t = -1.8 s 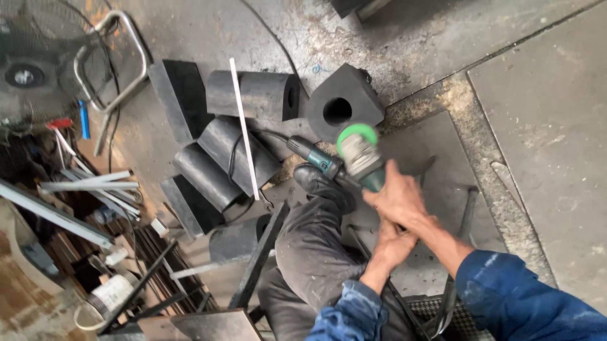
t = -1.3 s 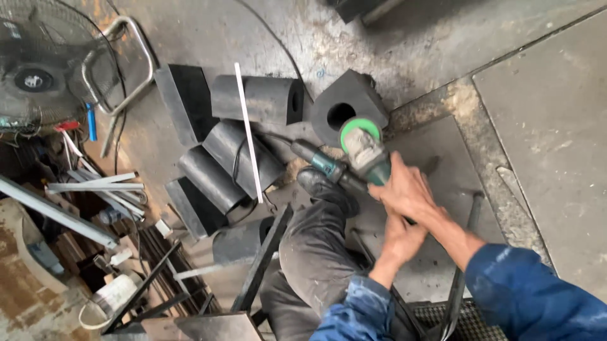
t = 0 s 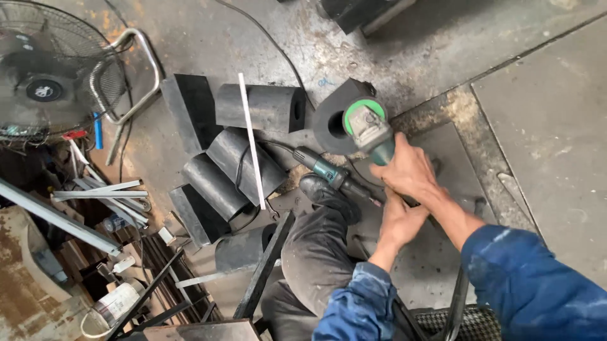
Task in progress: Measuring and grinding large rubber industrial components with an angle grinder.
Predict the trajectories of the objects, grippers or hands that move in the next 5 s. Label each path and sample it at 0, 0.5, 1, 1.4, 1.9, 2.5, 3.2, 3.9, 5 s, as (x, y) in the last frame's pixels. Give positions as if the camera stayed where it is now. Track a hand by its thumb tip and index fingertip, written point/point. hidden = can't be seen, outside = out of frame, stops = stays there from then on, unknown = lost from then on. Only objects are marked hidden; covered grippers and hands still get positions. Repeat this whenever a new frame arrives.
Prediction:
angle grinder with green disc: (378, 147) (385, 159) (387, 170) (380, 162) (377, 163) (346, 161) (353, 134) (343, 153) (374, 157)
left hand: (431, 205)/(408, 184) (440, 218)/(419, 195) (441, 230)/(423, 205) (438, 220)/(424, 197) (437, 217)/(422, 198) (407, 199)/(387, 181) (400, 188)/(372, 168) (403, 196)/(380, 175) (424, 211)/(387, 188)
right hand: (376, 174)/(397, 152) (383, 184)/(405, 165) (383, 194)/(406, 172) (380, 189)/(399, 167) (377, 188)/(398, 167) (348, 181)/(365, 160) (349, 156)/(373, 137) (345, 172)/(363, 150) (370, 181)/(394, 157)

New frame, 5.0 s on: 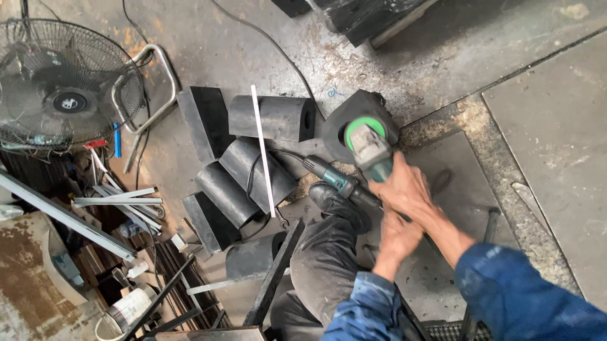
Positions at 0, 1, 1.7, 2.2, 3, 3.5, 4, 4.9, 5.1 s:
angle grinder with green disc: (377, 163) (386, 174) (380, 168) (387, 167) (382, 167) (375, 166) (375, 160) (380, 166) (381, 185)
left hand: (429, 215)/(392, 194) (437, 225)/(420, 207) (432, 219)/(409, 203) (444, 223)/(416, 203) (434, 216)/(418, 198) (428, 218)/(417, 207) (423, 216)/(414, 208) (434, 218)/(422, 206) (439, 232)/(423, 220)
right hand: (373, 186)/(397, 163) (383, 195)/(407, 170) (376, 190)/(398, 165) (381, 191)/(401, 168) (377, 190)/(399, 164) (374, 189)/(395, 169) (373, 183)/(395, 163) (380, 189)/(399, 169) (382, 200)/(400, 178)

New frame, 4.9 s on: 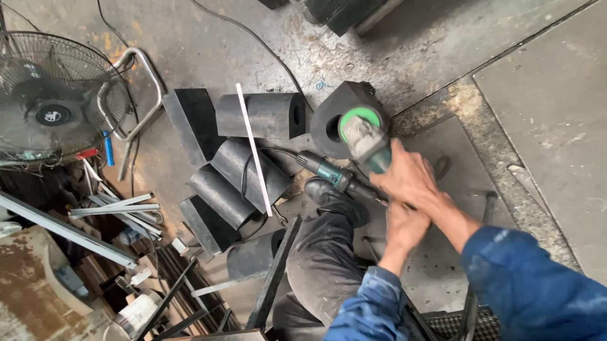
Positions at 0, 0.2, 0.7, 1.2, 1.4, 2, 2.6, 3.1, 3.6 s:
angle grinder with green disc: (376, 154) (377, 174) (459, 179) (493, 184) (484, 187) (443, 169) (457, 136) (455, 134) (398, 138)
left hand: (433, 204)/(420, 192) (439, 218)/(422, 206) (481, 263)/(435, 225) (479, 255)/(464, 213) (485, 255)/(452, 213) (410, 217)/(397, 202) (330, 260)/(293, 251) (337, 269)/(304, 256) (346, 275)/(315, 259)
right hand: (376, 180)/(395, 157) (379, 190)/(396, 166) (435, 195)/(454, 176) (488, 171)/(480, 176) (477, 174)/(473, 177) (432, 172)/(434, 179) (439, 160)/(472, 141) (435, 164)/(468, 133) (386, 139)/(391, 119)

